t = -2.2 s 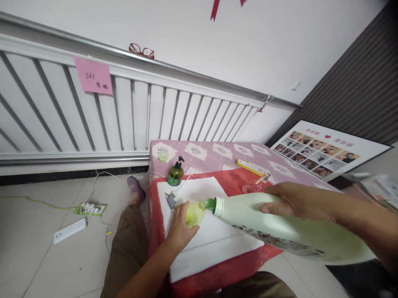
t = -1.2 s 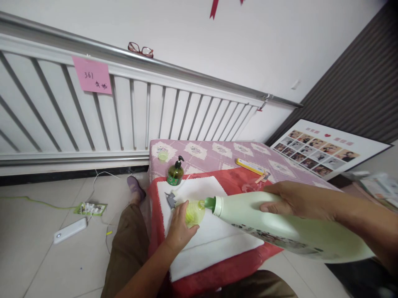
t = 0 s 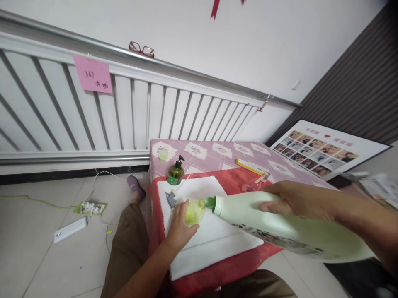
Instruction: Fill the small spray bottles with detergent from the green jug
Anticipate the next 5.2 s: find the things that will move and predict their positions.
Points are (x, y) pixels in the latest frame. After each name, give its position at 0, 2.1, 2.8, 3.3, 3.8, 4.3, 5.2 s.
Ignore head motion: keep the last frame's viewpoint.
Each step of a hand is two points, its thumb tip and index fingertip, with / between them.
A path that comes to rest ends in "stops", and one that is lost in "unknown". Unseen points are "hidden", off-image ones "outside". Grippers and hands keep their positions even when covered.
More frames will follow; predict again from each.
pale green detergent jug: (287, 225) hidden (227, 192) (228, 192) (229, 193) (228, 193) (226, 188)
grey and green trigger spray head: (170, 199) (170, 199) (170, 199) (172, 200) (172, 201) (161, 210) (210, 219)
left hand: (194, 224)/(188, 200) (193, 223)/(186, 201) (191, 218)/(180, 200) (171, 194)/(170, 187) (174, 196)/(175, 188) (163, 204)/(164, 196) (211, 211)/(210, 207)

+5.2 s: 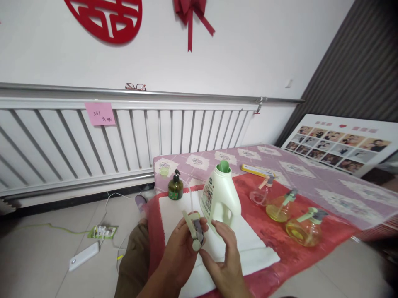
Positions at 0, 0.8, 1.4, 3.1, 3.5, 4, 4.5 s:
grey and green trigger spray head: (196, 230) (252, 226) (230, 210) (197, 211) stops
left hand: (194, 221)/(198, 218) (196, 241)/(195, 231) (194, 235)/(185, 212) (196, 235)/(190, 214) (196, 236)/(189, 216) stops
right hand: (206, 244)/(215, 226) (230, 222)/(239, 213) (220, 213)/(222, 207) (195, 217)/(191, 205) (195, 217)/(199, 201) (192, 216)/(191, 210) (193, 216)/(191, 213)

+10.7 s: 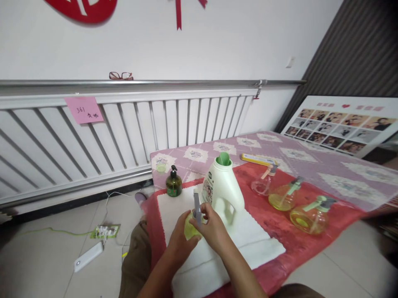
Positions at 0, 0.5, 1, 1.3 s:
left hand: (195, 237)/(190, 211) (199, 225)/(198, 212) (198, 220)/(200, 214) (197, 218)/(196, 210)
right hand: (192, 219)/(198, 215) (195, 222)/(201, 216) (198, 225)/(196, 211) (200, 221)/(195, 209)

